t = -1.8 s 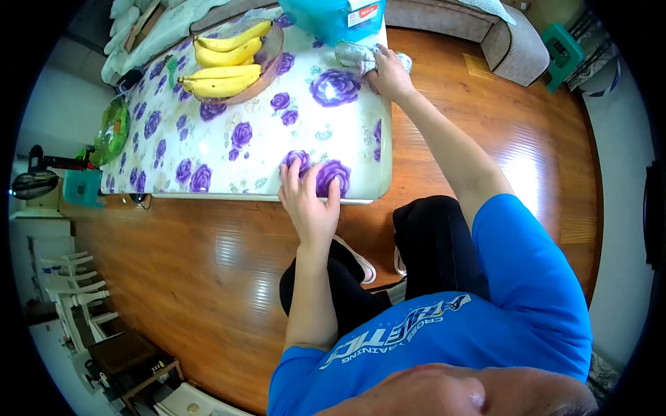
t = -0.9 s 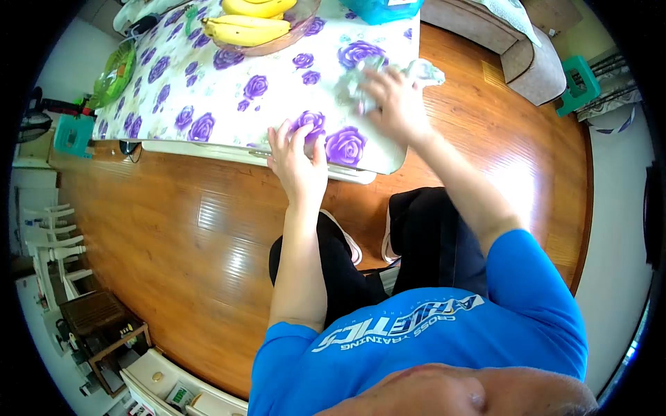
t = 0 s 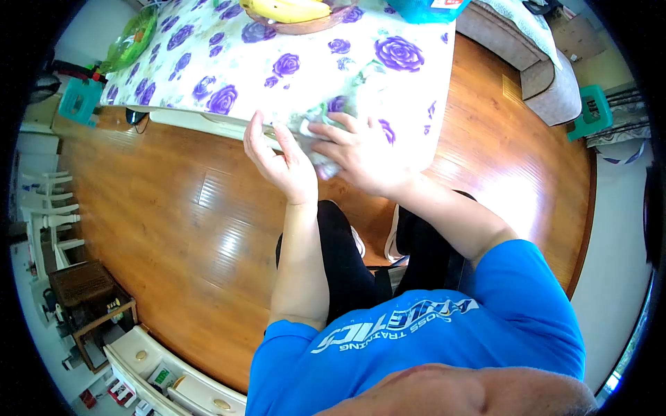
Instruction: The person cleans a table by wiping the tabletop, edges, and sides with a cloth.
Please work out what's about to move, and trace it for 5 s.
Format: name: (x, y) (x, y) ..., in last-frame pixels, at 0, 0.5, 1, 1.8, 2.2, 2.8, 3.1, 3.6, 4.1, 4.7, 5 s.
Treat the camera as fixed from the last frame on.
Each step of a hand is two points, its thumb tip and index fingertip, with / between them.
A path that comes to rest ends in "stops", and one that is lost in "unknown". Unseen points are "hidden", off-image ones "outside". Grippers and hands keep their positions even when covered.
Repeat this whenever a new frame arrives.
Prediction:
pale green and purple cleaning cloth: (335, 127) (375, 60) (382, 138) (415, 106) (433, 67) (441, 140) (446, 59) (428, 84) (439, 33) (414, 69) (413, 81)
left hand: (278, 126)/(260, 114) (308, 122)/(289, 106) (323, 121)/(315, 108) (352, 128)/(345, 113) (351, 130)/(348, 112) (358, 123)/(358, 111) (413, 76)/(415, 66) (413, 72)/(415, 60) (408, 72)/(413, 60) stops
right hand: (335, 168)/(315, 143) (369, 68)/(366, 45) (389, 177)/(367, 149) (404, 133)/(403, 101) (432, 74)/(429, 52) (436, 151)/(443, 113) (449, 58)/(456, 44) (419, 86)/(427, 71) (429, 28)/(435, 26) (416, 62)/(421, 63) (410, 80)/(413, 77)

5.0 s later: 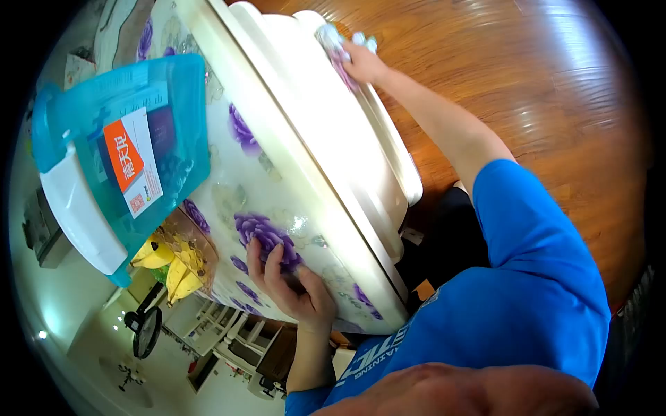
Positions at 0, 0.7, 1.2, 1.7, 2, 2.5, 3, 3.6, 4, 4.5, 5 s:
pale green and purple cleaning cloth: (343, 54) (343, 53) (406, 163) (401, 150) (418, 206) (432, 184) (367, 177) (358, 96) (361, 140) (357, 102) (298, 25)
right hand: (340, 60)/(338, 47) (341, 61)/(336, 43) (406, 183)/(408, 166) (401, 157)/(397, 144) (418, 215)/(414, 201) (424, 180)/(412, 168) (359, 209)/(369, 163) (334, 87)/(347, 79) (352, 160)/(351, 137) (344, 102)/(344, 96) (276, 28)/(275, 36)

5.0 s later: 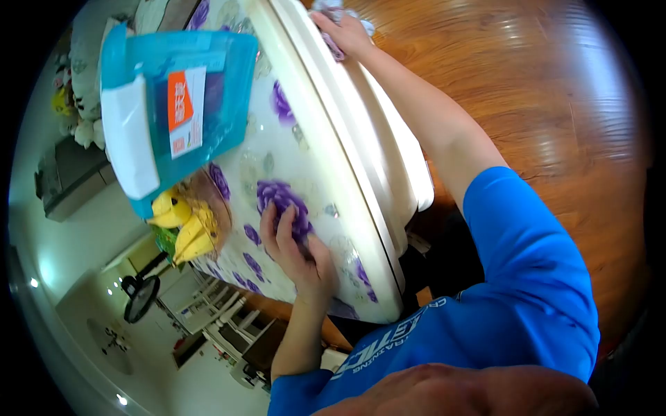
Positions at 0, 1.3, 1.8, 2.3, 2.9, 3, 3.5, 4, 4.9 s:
pale green and purple cleaning cloth: (338, 26) (373, 118) outside (334, 118) (302, 19) (302, 22) (348, 171) (348, 101) (338, 46)
left hand: (304, 237)/(287, 208) (361, 175)/(353, 136) (354, 173)/(348, 136) (365, 174)/(357, 139) (354, 174)/(355, 139) (355, 173)/(356, 140) (362, 175)/(356, 142) (367, 178)/(358, 143) (368, 177)/(351, 139)
right hand: (319, 25)/(317, 32) (354, 150)/(347, 123) (273, 28)/(270, 16) (343, 207)/(325, 194) (266, 56)/(248, 59) (265, 80)/(251, 80) (358, 248)/(340, 233) (345, 141)/(335, 119) (304, 77)/(292, 56)

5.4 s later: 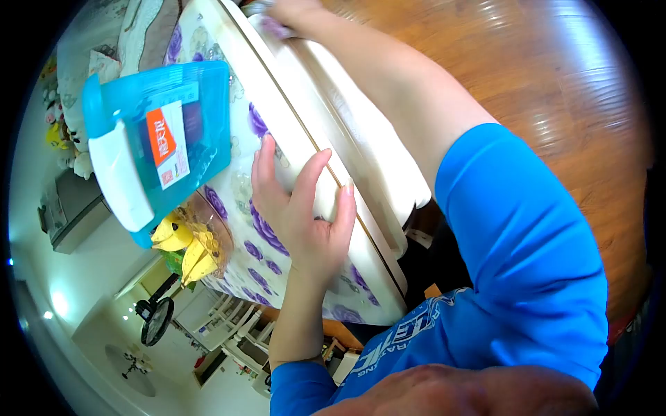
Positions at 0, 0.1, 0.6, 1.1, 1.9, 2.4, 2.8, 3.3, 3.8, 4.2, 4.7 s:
pale green and purple cleaning cloth: (268, 18) (353, 44) (305, 34) (349, 104) (330, 35) (383, 110) (420, 190) (441, 210) (480, 198) (418, 196) (417, 210)
left hand: (344, 190)/(328, 155) (344, 190)/(328, 157) (346, 185)/(329, 155) (345, 183)/(330, 152) (351, 188)/(329, 154) (350, 183)/(326, 159) (343, 180)/(321, 163) (371, 299)/(345, 296) (378, 305)/(355, 297) (373, 306)/(353, 300) (370, 286)/(351, 279)
right hand: (267, 24)/(269, 25) (347, 38)/(347, 34) (281, 19)/(291, 22) (349, 127)/(345, 107) (329, 49)/(334, 43) (379, 123)/(379, 108) (414, 196)/(418, 180) (431, 211)/(437, 209) (452, 201)/(461, 194) (409, 178)/(420, 170) (415, 208)/(425, 196)

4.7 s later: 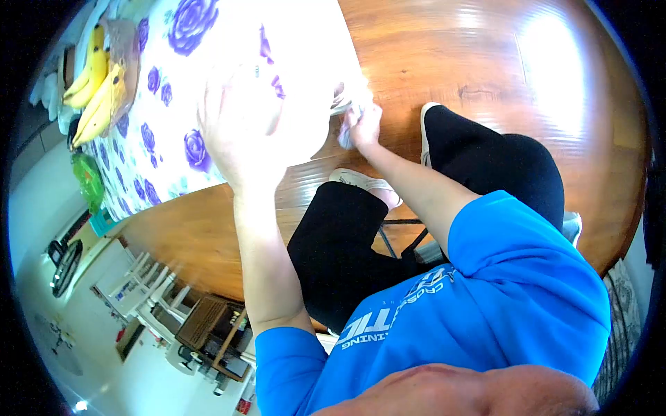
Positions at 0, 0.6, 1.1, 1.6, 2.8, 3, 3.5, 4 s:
pale green and purple cleaning cloth: (352, 114) (346, 112) (346, 113) (348, 124) (358, 125) (328, 139) (360, 120) (344, 111)
left hand: (286, 95)/(262, 58) (288, 95)/(259, 56) (294, 93)/(259, 60) (286, 90)/(248, 73) (285, 92)/(248, 75) (287, 92)/(250, 76) (283, 87)/(242, 69) (284, 94)/(244, 74)
right hand: (350, 111)/(363, 99) (348, 104)/(361, 87) (344, 109)/(352, 97) (353, 96)/(349, 98) (361, 108)/(359, 108) (324, 114)/(321, 115) (362, 101)/(364, 101) (351, 92)/(341, 92)

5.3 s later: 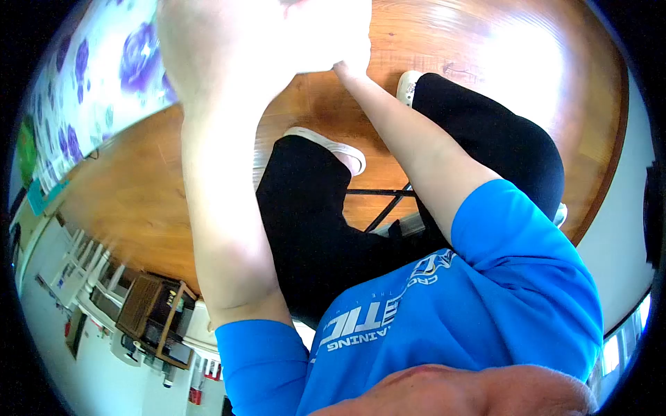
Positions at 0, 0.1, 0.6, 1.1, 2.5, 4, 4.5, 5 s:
pale green and purple cleaning cloth: hidden hidden (345, 36) (361, 21) (353, 6) outside (351, 9) outside
right hand: (326, 35)/(335, 25) (333, 27)/(342, 18) (336, 36)/(347, 20) (372, 8)/(366, 8) outside unknown

